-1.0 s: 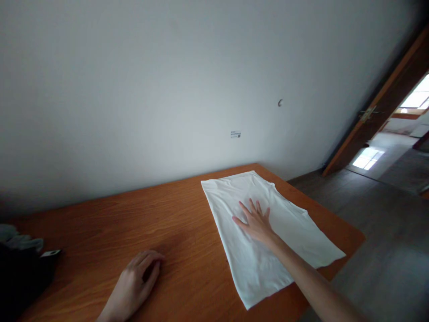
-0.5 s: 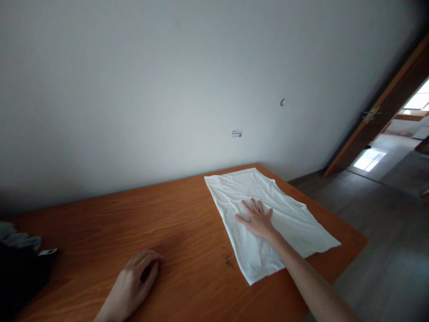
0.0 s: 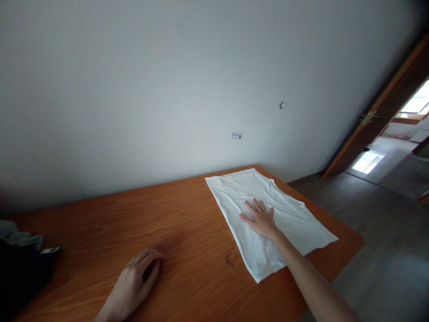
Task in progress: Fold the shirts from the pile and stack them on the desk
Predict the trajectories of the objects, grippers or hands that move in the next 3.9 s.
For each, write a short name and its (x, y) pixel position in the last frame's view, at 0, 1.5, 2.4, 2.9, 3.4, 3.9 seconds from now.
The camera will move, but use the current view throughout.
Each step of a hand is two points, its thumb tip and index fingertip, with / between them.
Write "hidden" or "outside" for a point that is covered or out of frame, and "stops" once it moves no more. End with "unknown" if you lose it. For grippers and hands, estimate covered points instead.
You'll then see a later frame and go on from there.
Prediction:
left hand: (159, 263)/(163, 261) (141, 255)/(145, 251) (140, 261)/(147, 257) (145, 256)/(148, 252) stops
right hand: (240, 215)/(245, 202) (174, 235)/(179, 247) (176, 240)/(184, 250) (243, 202)/(251, 194) (245, 209)/(254, 201) (245, 204)/(254, 197)

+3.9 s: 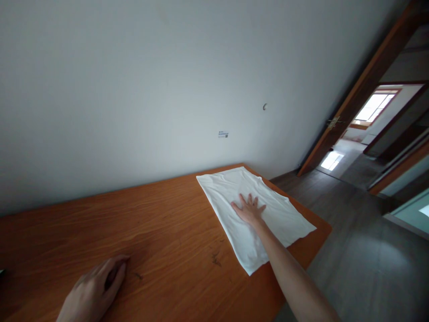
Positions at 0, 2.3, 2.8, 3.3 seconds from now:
white shirt: (252, 213) (233, 246) stops
black T-shirt with red logo: hidden outside outside (150, 267)
right hand: (232, 203)/(241, 195) (150, 267)/(164, 269) (150, 267)/(161, 259) unknown

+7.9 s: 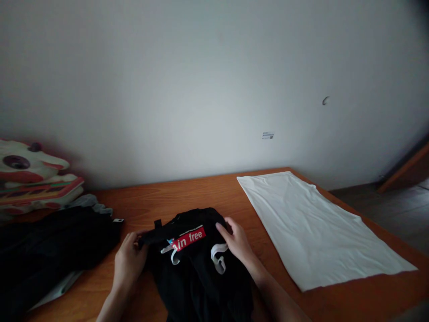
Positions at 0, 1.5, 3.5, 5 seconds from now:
black T-shirt with red logo: (199, 267) (198, 265) (190, 266) (192, 261)
right hand: (218, 225)/(217, 225) (246, 209)/(242, 210) (253, 214)/(251, 214) (229, 243)/(228, 219)

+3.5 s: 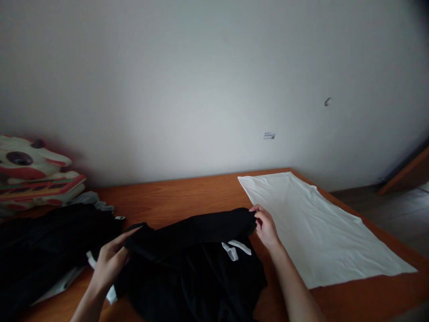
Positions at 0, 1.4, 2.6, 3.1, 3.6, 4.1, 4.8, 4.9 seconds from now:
black T-shirt with red logo: (191, 264) (193, 259) (196, 256) (196, 257) (197, 257) (198, 255) (199, 254) (197, 251)
left hand: (134, 243)/(140, 231) (153, 240)/(145, 225) (154, 239)/(146, 226) (156, 241)/(148, 225) (136, 234)/(134, 228) (171, 245)/(163, 231) (183, 228)/(180, 216) (187, 226)/(179, 213)
right hand: (254, 214)/(252, 213) (230, 242)/(229, 219) unknown

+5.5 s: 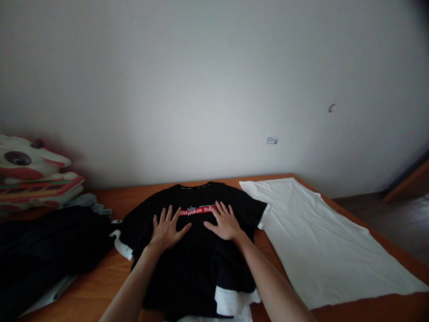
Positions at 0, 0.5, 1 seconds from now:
left hand: (189, 224)/(180, 208) (180, 222)/(180, 222) (172, 279)/(171, 281)

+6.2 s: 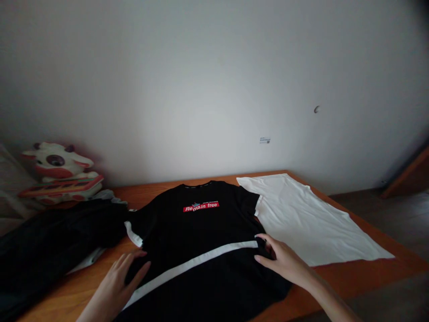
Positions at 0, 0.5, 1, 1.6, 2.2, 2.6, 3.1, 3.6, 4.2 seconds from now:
black T-shirt with red logo: (200, 246) (201, 245) (200, 243) (198, 240) (201, 239) (202, 237) (202, 234) stops
left hand: (146, 267)/(144, 255) (145, 251)/(142, 244) (138, 223)/(131, 226) unknown
right hand: (258, 256)/(256, 238) (259, 257)/(257, 247) (230, 252)/(224, 248) (162, 308)/(158, 266) (185, 225)/(189, 215) (187, 223)/(185, 215) stops

